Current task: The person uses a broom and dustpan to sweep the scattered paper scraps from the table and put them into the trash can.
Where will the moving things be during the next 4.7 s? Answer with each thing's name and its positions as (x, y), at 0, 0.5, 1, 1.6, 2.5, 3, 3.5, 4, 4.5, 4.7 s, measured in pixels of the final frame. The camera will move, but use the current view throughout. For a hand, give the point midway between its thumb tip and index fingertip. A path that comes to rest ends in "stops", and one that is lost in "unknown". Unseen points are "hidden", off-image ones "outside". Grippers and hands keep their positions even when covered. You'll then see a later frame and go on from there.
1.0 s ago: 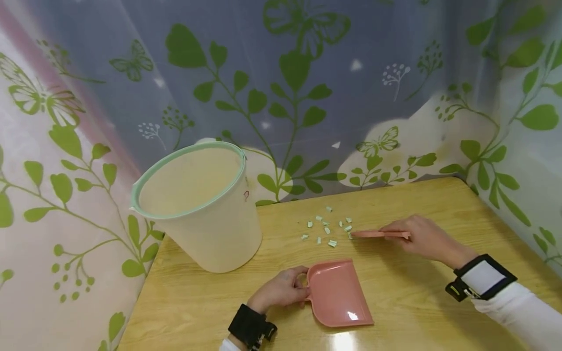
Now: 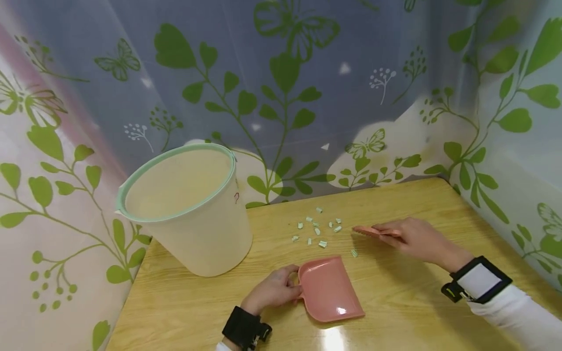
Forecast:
pink hand brush: (374, 232) (369, 240) (342, 269) (353, 230) (367, 234) (342, 259) (363, 239) (351, 257) (365, 250) (368, 246)
pale green paper scrap: (354, 253) (354, 253) (317, 306) (309, 297) stops
right hand: (372, 232) (359, 237) (331, 253) (354, 228) (356, 230) (331, 248) (351, 231) (351, 230) (368, 227) (371, 226)

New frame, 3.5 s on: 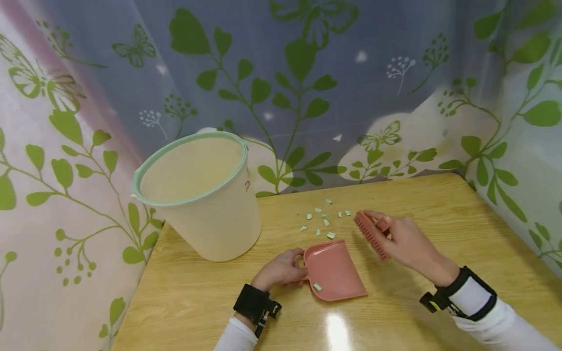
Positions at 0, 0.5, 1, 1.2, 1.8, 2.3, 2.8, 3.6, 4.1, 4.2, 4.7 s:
pink hand brush: (373, 233) (360, 250) (374, 244) (377, 239) (367, 239) (374, 233) (378, 217) (377, 229) (348, 259) (345, 259) (345, 237)
pale green paper scrap: (353, 243) (353, 243) (353, 243) (353, 243) (353, 243) (353, 243) (353, 243) (353, 243) (313, 270) (305, 270) (305, 270)
right hand: (361, 224) (360, 223) (378, 221) (381, 220) (374, 220) (383, 214) (381, 205) (373, 228) (346, 249) (344, 245) (350, 229)

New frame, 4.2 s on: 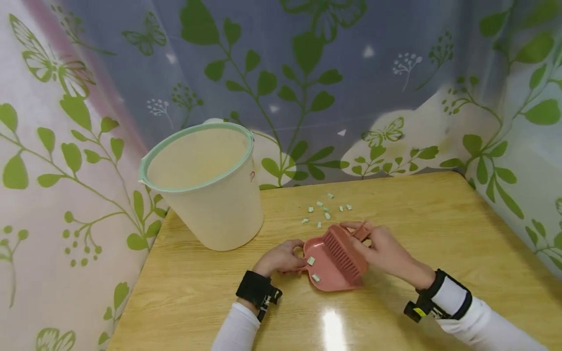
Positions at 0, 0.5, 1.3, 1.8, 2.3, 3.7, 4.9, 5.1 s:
pink dustpan: (327, 264) (327, 265) (327, 256) stops
pink hand brush: (347, 251) (347, 230) (377, 222) (363, 236) (346, 227) (373, 210) (356, 207) (370, 217)
pale green paper scrap: (333, 228) (333, 228) (333, 228) (347, 241) hidden hidden hidden hidden
pale green paper scrap: (341, 208) (341, 208) (341, 208) (341, 208) (341, 208) (341, 208) (340, 212) (346, 219)
right hand: (347, 237) (352, 222) (367, 217) (352, 222) (337, 211) (362, 213) (357, 206) (371, 212)

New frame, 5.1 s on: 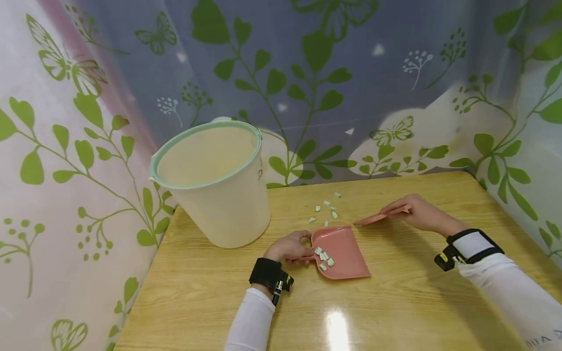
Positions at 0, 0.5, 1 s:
pale green paper scrap: (353, 219) (371, 239) (371, 239)

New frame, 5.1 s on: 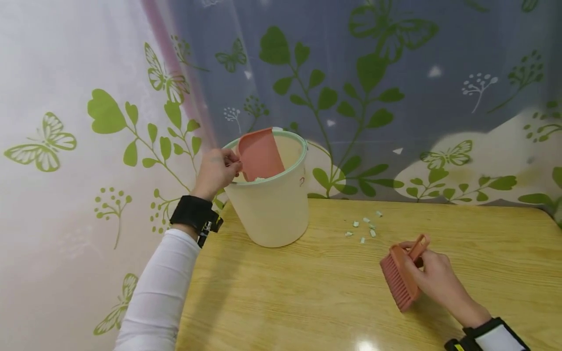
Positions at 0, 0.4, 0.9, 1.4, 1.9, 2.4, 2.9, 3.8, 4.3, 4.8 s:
pink dustpan: (259, 156) (263, 157) (256, 141) (314, 192) (345, 276) (345, 277) (339, 270) (351, 266) (353, 266) (355, 263)
pink hand brush: (402, 274) (403, 274) (403, 274) (404, 256) (376, 236) (397, 250) (382, 249) (382, 257) (385, 236) (416, 231)
left hand: (243, 164) (248, 164) (244, 151) (284, 204) (319, 267) (321, 269) (316, 264) (329, 259) stops
right hand: (395, 245) (396, 245) (396, 245) (400, 244) (379, 235) (393, 252) (385, 246) (377, 233) (388, 233) (406, 231)

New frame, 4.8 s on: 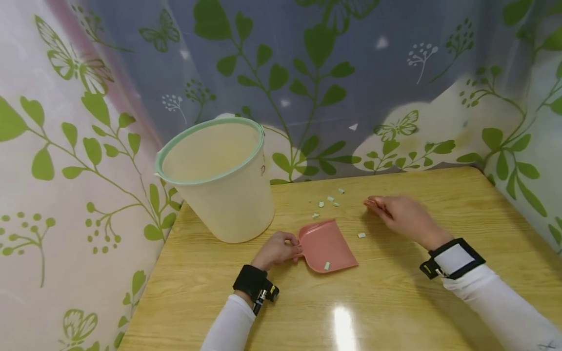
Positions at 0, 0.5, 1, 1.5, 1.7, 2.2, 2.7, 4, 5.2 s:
pink hand brush: (377, 207) (352, 233) (348, 199) (368, 208) (352, 202) (381, 204) (354, 218) (344, 184) (388, 211)
pale green paper scrap: (361, 235) (348, 249) (330, 264) stops
pale green paper scrap: (336, 204) (336, 204) (336, 204) (336, 204) (339, 216) (352, 231) (352, 232) (333, 252) (333, 252)
right hand: (368, 207) (342, 223) (348, 198) (364, 205) (355, 202) (375, 200) (347, 213) (344, 185) (378, 205)

